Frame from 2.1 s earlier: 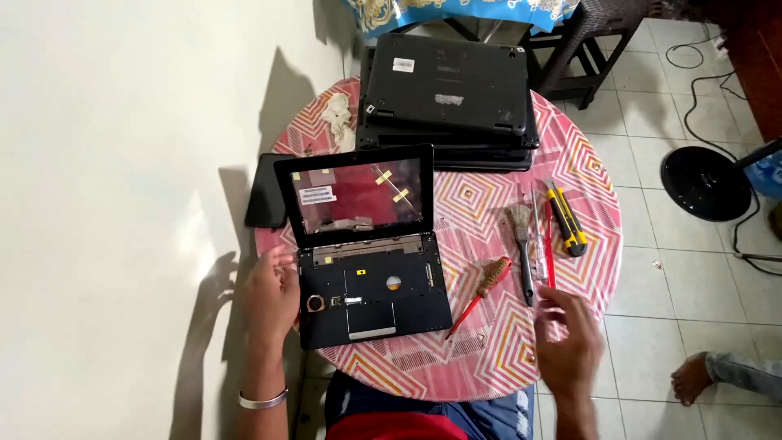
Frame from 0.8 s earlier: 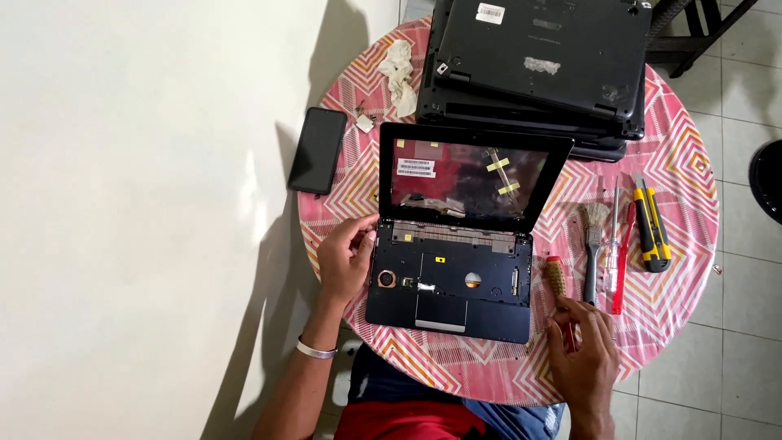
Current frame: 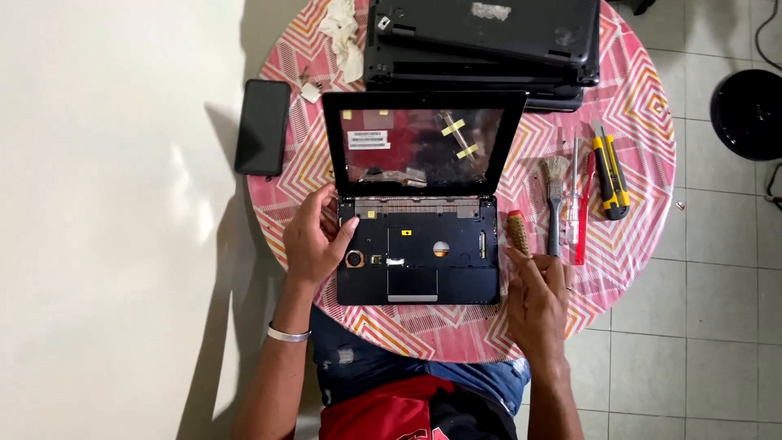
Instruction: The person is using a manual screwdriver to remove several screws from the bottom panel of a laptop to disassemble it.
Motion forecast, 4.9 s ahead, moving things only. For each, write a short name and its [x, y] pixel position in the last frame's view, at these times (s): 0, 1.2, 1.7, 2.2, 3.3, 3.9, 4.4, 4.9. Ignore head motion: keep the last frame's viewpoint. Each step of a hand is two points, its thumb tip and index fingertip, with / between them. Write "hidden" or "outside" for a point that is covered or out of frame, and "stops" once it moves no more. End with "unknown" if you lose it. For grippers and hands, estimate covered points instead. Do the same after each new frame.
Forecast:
small black ASUS netbook: [419, 227] [424, 229] [422, 229] [426, 250] [431, 270] [449, 285] stops
red screwdriver with wrapped handle: [520, 244] [532, 245] [647, 233] stops
left hand: [354, 218]/[333, 189] [404, 262]/[340, 189] [341, 176]/[321, 128] [348, 198]/[345, 206] [343, 253]/[354, 239] unknown
right hand: [517, 275]/[512, 248] [522, 271]/[515, 250] [521, 160]/[551, 100] [523, 211]/[515, 207] [495, 299]/[493, 270] [537, 261]/[544, 242] [534, 240]/[557, 196] [561, 222]/[572, 182]

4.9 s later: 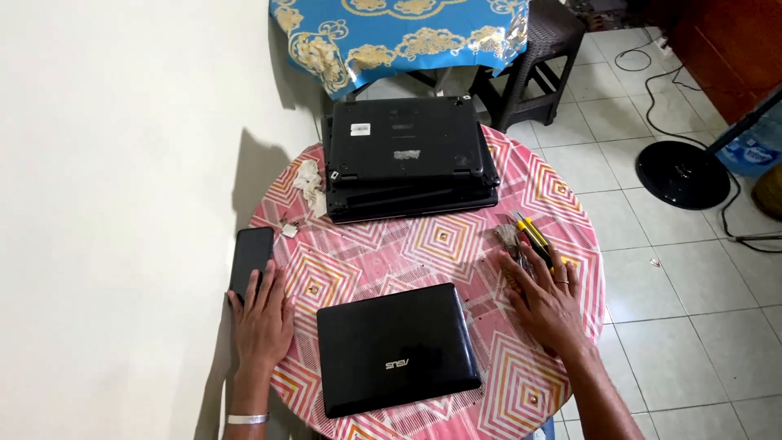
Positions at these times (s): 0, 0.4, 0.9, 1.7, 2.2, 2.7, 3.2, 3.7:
black laptop with white barcode sticker and gray patch: [406, 139] [406, 139] [406, 139] [406, 139] [406, 138] [405, 176] [397, 323] [389, 338]
left hand: [292, 299]/[282, 269] [292, 300]/[282, 270] [290, 301]/[275, 265] [322, 229]/[314, 211] [342, 164]/[330, 165] [338, 201]/[335, 220] [329, 384]/[321, 373] [309, 359]/[302, 367]
right hand: [508, 289]/[504, 254] [506, 292]/[504, 253] [532, 282]/[536, 257] [464, 262]/[465, 243] [463, 174]/[478, 149] [467, 194]/[487, 174] [469, 337]/[486, 303] [464, 347]/[477, 326]

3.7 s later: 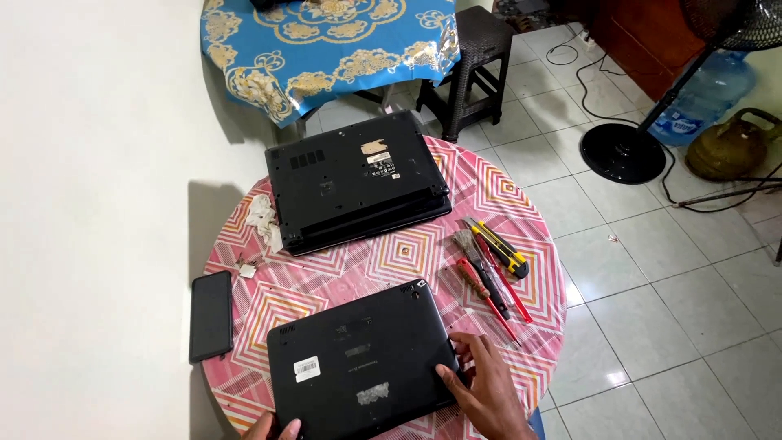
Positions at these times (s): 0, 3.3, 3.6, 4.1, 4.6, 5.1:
black laptop with white barcode sticker and gray patch: [363, 364] [552, 264] [456, 199] [367, 171] [358, 161] [356, 161]
large black laptop with tan patch: [354, 175] [348, 382] [336, 393] [329, 366] [322, 354] [341, 337]
left hand: [285, 400]/[280, 409] [303, 425]/[303, 406] [290, 423]/[292, 416] [293, 402]/[285, 406] [303, 407]/[266, 393] [306, 402]/[268, 389]
right hand: [438, 361]/[449, 336] [602, 308]/[601, 285] [509, 226]/[519, 214] [415, 168]/[422, 161] [403, 145]/[406, 140] [406, 146]/[421, 131]

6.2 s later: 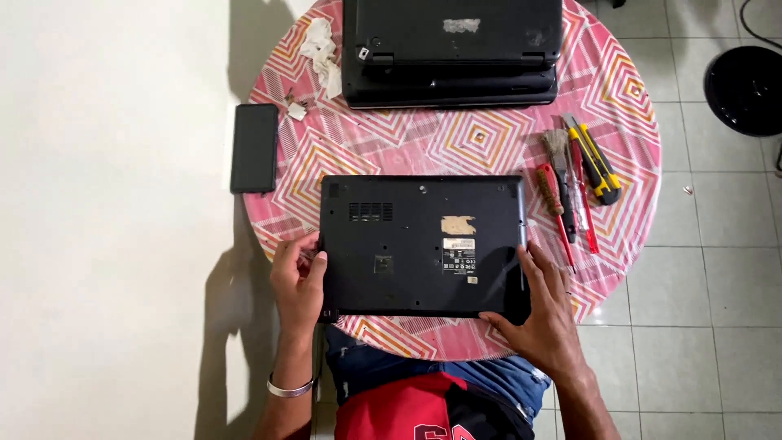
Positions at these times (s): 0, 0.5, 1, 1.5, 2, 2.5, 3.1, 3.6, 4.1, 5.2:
large black laptop with tan patch: [423, 246] [425, 247] [422, 244] [420, 245] [419, 250] [426, 269] [448, 289] [448, 302] [457, 323] [438, 376]
left hand: [320, 254]/[317, 236] [317, 250]/[319, 232] [328, 193]/[321, 184] [327, 201]/[316, 179] [306, 228]/[286, 190] [296, 261]/[280, 207] [267, 283]/[287, 243] [279, 252]/[297, 242] [292, 263]/[326, 241] [332, 271]/[363, 262]
right hand: [481, 315]/[519, 247] [488, 313]/[516, 255] [485, 315]/[515, 255] [489, 315]/[512, 264] [490, 323]/[535, 259] [495, 333]/[560, 253] [516, 317]/[566, 287] [517, 326]/[577, 286] [534, 341]/[554, 326] [586, 431]/[587, 428]

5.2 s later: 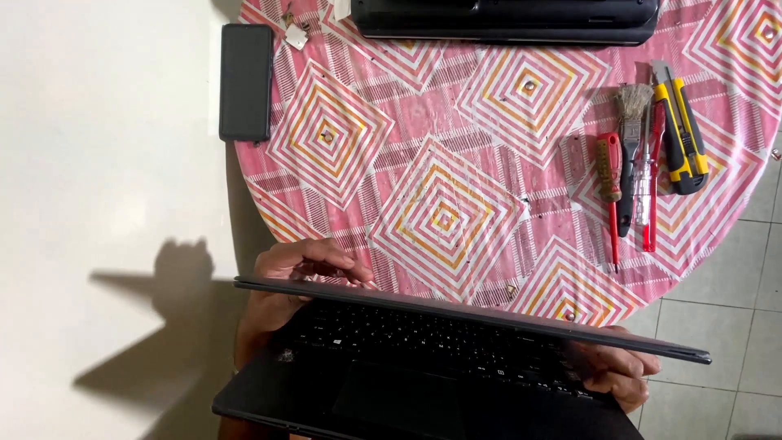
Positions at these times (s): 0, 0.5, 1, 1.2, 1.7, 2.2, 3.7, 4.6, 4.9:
large black laptop with tan patch: [434, 379] [473, 297] [417, 244] [415, 247] [412, 244] [443, 229] [438, 246] stops
red screwdriver with wrapped handle: [611, 189] [611, 189] [611, 189] [611, 189] [611, 189] [611, 189] [611, 189] [591, 206] [568, 242]
left hand: [303, 297]/[352, 269] [275, 225]/[308, 194] [283, 218]/[291, 184] [295, 212]/[298, 178] [307, 207]/[304, 176] [307, 208]/[296, 170] [318, 203]/[309, 195] [293, 222]/[299, 205] [291, 221]/[299, 205]
right hand: [589, 434]/[591, 429] [568, 348]/[616, 306] [533, 256]/[570, 237] [531, 261]/[566, 237] [529, 259]/[562, 230] [534, 252]/[569, 220] [630, 228]/[662, 218] [590, 259]/[597, 237] [532, 282]/[532, 270]

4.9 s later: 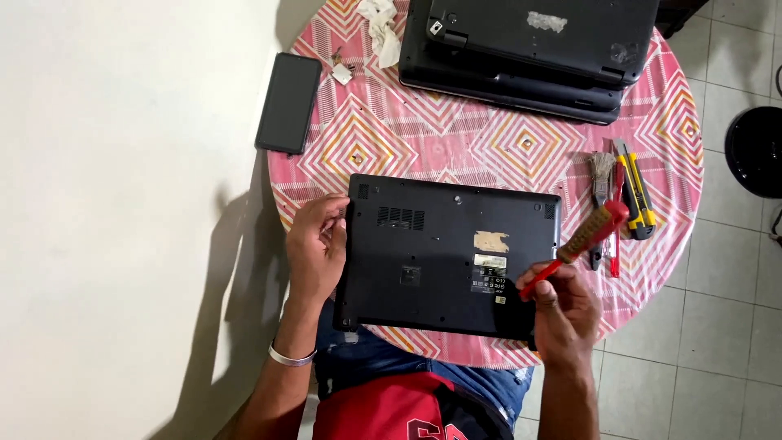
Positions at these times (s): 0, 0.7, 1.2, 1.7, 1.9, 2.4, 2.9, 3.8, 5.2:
red screwdriver with wrapped handle: [574, 248] [555, 264] [564, 266] [564, 266] [563, 268] [566, 270] [567, 272] [615, 277] [395, 188]
black smartphone: [288, 103] [290, 94] [298, 91] [316, 70] [318, 66] [319, 59] [321, 64] [314, 66] [314, 66]
left hand: [338, 213]/[346, 200] [316, 116]/[284, 90] [310, 144]/[288, 119] [327, 99]/[293, 53] [341, 75]/[300, 36] [336, 69]/[300, 14] [322, 89]/[290, 45] [358, 192]/[350, 171] [414, 197]/[401, 163]
right hand: [542, 283]/[540, 275] [511, 278]/[505, 270] [522, 279]/[509, 276] [526, 280]/[511, 279] [525, 280]/[511, 279] [525, 282]/[512, 280] [527, 283]/[514, 283] [568, 286]/[555, 282] [390, 209]/[373, 194]

